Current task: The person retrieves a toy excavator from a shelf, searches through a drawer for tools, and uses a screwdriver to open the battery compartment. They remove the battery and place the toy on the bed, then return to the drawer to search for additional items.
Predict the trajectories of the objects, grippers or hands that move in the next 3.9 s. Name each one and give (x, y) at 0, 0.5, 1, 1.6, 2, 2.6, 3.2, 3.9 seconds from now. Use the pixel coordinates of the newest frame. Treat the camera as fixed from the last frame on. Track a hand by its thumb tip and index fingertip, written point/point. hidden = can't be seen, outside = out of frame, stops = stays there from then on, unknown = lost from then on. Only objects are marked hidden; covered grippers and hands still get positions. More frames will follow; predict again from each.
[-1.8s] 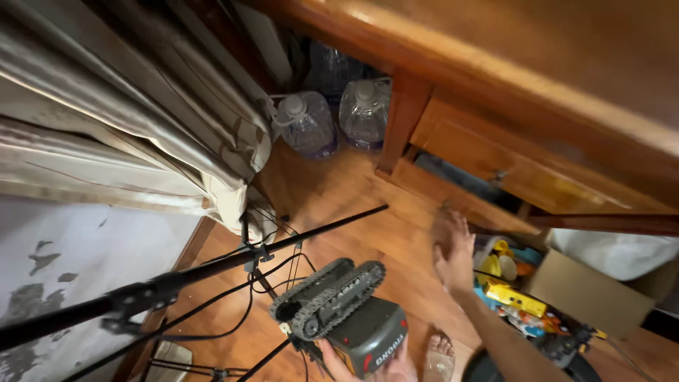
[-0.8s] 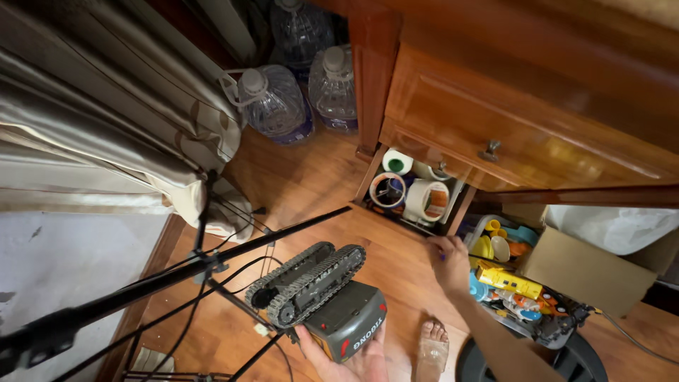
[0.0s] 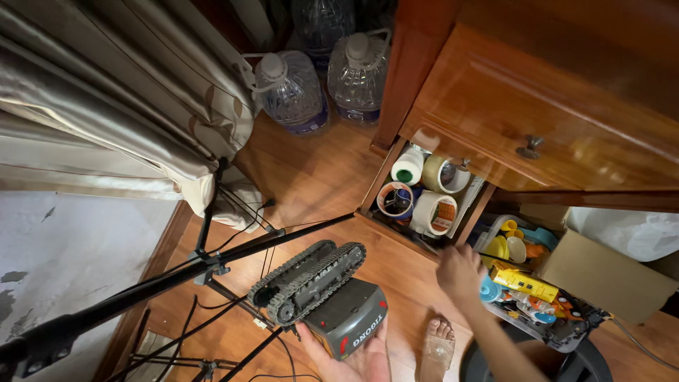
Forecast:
gray and yellow toy excavator: (323, 299) (322, 304) (318, 327) outside hidden hidden hidden hidden
small wooden drawer: (424, 198) (424, 198) (436, 179) hidden hidden hidden hidden hidden
orange and black screwdriver: (416, 238) (422, 223) (420, 197) (462, 306) outside hidden hidden hidden
left hand: (296, 326)/(317, 296) (292, 336)/(316, 302) (286, 362)/(311, 325) outside/(357, 327) unknown
right hand: (443, 258)/(447, 256) (432, 269)/(427, 266) (442, 233)/(441, 241) (574, 330)/(567, 332) outside unknown

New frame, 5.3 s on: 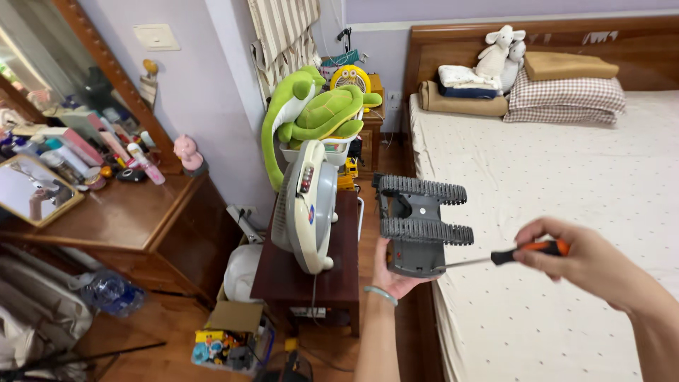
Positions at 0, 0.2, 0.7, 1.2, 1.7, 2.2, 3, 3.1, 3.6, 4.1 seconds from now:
gray and yellow toy excavator: (417, 226) (417, 206) (431, 158) (429, 135) (431, 118) (453, 111) (460, 110) (458, 109) (447, 110) (447, 112)
orange and black screwdriver: (507, 256) (487, 216) (494, 154) (487, 119) (488, 114) (506, 122) (515, 129) (514, 130) (505, 129) (493, 113)
gray square battery cover: (421, 256) (419, 233) (433, 180) (433, 155) (433, 136) (449, 130) (457, 128) (455, 128) (445, 128) (444, 130)
left hand: (382, 232)/(421, 230) (384, 213)/(421, 213) (404, 162)/(439, 162) (404, 140)/(430, 140) (408, 122)/(432, 122) (435, 109)/(449, 116) (440, 110)/(453, 114) (438, 108)/(451, 113) (426, 111)/(441, 113) (427, 111)/(441, 116)
right hand: (519, 260)/(521, 250) (490, 212)/(493, 206) (505, 138)/(508, 141) (495, 101)/(498, 104) (501, 100)/(504, 101) (518, 107)/(519, 115) (531, 115)/(534, 123) (531, 120)/(534, 126) (518, 129)/(520, 124) (498, 103)/(509, 110)

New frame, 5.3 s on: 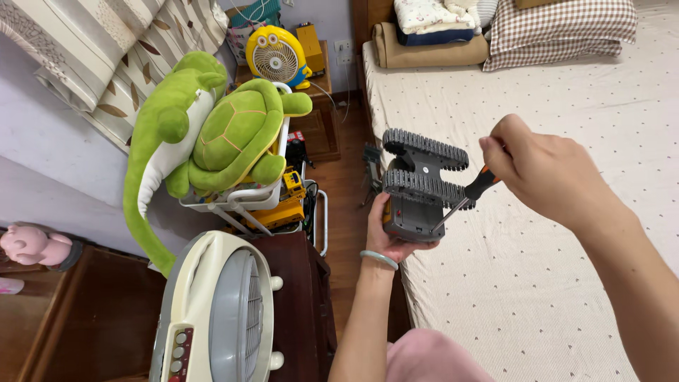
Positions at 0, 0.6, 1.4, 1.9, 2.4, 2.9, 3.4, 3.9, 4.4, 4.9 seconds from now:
gray and yellow toy excavator: (417, 186) (413, 177) (422, 173) (421, 171) (418, 172) (415, 175) (419, 176) (421, 175) (415, 180) (400, 182)
orange and black screwdriver: (473, 191) (477, 176) (497, 164) (496, 156) (497, 154) (491, 159) (491, 156) (498, 162) (475, 157) (478, 179)
gray square battery cover: (419, 219) (418, 207) (424, 202) (424, 201) (421, 199) (418, 203) (422, 204) (424, 202) (419, 208) (405, 209)
left hand: (384, 192)/(414, 191) (378, 184)/(417, 184) (382, 181)/(427, 177) (381, 177)/(428, 174) (378, 180)/(422, 176) (376, 183)/(418, 179) (381, 183)/(422, 180) (383, 182)/(426, 180) (380, 185)/(417, 184) (367, 187)/(400, 186)
right hand: (484, 145)/(504, 146) (497, 144)/(491, 138) (552, 98)/(556, 114) (567, 87)/(558, 101) (566, 95)/(547, 104) (585, 108)/(542, 115) (557, 99)/(545, 98) (567, 110)/(554, 108) (506, 114)/(507, 102) (499, 145)/(514, 140)

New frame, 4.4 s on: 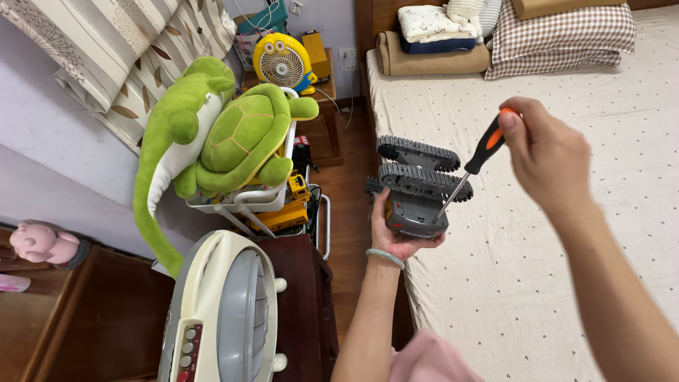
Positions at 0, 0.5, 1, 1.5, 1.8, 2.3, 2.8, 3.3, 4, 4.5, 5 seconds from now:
gray and yellow toy excavator: (417, 184) (403, 186) (404, 186) (404, 187) (405, 186) (405, 185) (401, 183) (393, 182) (401, 178) (402, 179) (399, 185)
orange and black screwdriver: (476, 161) (479, 184) (475, 189) (478, 192) (483, 195) (482, 192) (480, 194) (482, 186) (437, 209) stops
gray square battery cover: (421, 211) (407, 212) (407, 214) (407, 214) (408, 213) (410, 213) (406, 211) stops
left hand: (383, 189)/(419, 188) (370, 190)/(402, 189) (372, 191)/(405, 193) (371, 193)/(405, 194) (371, 192)/(405, 192) (375, 190)/(404, 190) (369, 189)/(399, 189) (361, 188)/(393, 184) (368, 184)/(408, 186) (371, 186)/(406, 186) (367, 191)/(405, 191)
right hand: (507, 120)/(508, 109) (500, 150)/(514, 146) (496, 166)/(503, 161) (476, 183)/(461, 154) (479, 198)/(462, 164) (484, 186)/(491, 167) (489, 189)/(489, 161) (491, 195)/(497, 184) (424, 220)/(429, 213) (425, 216)/(427, 212) (424, 221)/(422, 221)

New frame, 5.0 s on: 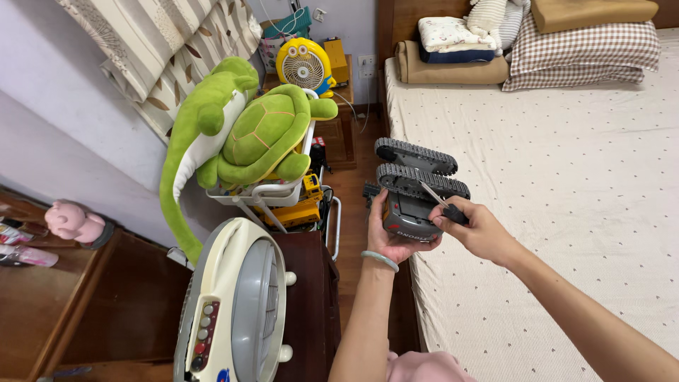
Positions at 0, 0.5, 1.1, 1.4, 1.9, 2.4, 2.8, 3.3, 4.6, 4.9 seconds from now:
gray and yellow toy excavator: (414, 186) (412, 195) (401, 211) (424, 225) (478, 310) (520, 309) (518, 301) stops
orange and black screwdriver: (449, 209) (471, 198) (491, 215) (526, 258) outside outside (565, 355) stops
gray square battery cover: (416, 211) (419, 208) (450, 213) (489, 240) (533, 369) (530, 368) (549, 339) stops
blue battery: hidden (417, 224) (408, 237) (427, 253) (464, 332) (502, 329) (504, 322) (496, 320) (504, 316) (503, 312)
left hand: (382, 190)/(419, 192) (378, 201)/(421, 206) (370, 218)/(410, 215) (392, 228)/(432, 232) (446, 293)/(478, 322) (494, 290)/(508, 312) (494, 285)/(512, 310) (491, 286)/(510, 312) (500, 283)/(509, 303) (496, 281)/(510, 304)
right hand: (437, 222)/(435, 222) (451, 215)/(444, 216) (481, 219)/(472, 220) (514, 258)/(512, 261) outside outside outside/(535, 381) (512, 325)/(515, 318) (511, 332)/(512, 330) (510, 324)/(512, 319)

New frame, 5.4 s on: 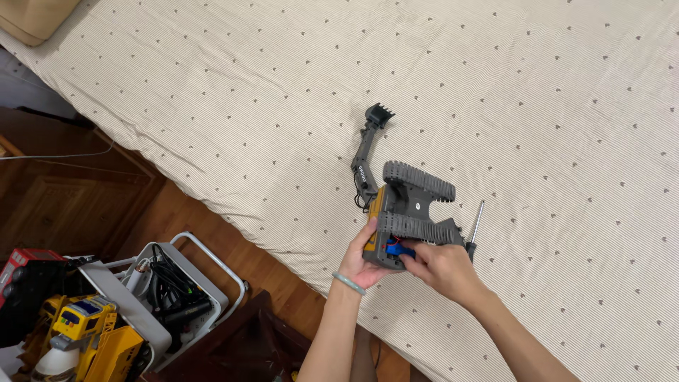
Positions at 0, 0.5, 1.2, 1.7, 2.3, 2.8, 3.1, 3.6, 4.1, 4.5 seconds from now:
blue battery: (400, 249) (434, 283) (411, 295) (419, 301) (416, 303) (400, 305) (403, 307) (409, 307) (404, 321) (409, 308)
left hand: (372, 220)/(395, 222) (374, 223)/(388, 221) (379, 240)/(350, 235) (420, 265)/(415, 259) (407, 268)/(411, 268) (392, 267)/(399, 270) (389, 264)/(398, 267) (390, 262)/(396, 264) (375, 278)/(387, 276) (372, 276)/(378, 270)
right hand: (403, 261)/(406, 254) (438, 285)/(432, 284) (417, 301)/(411, 293) (409, 307)/(411, 290) (421, 259)/(411, 258) (408, 257)/(401, 258) (406, 255)/(398, 258) (405, 252)/(398, 252) (414, 236)/(403, 242) (435, 281)/(406, 285)

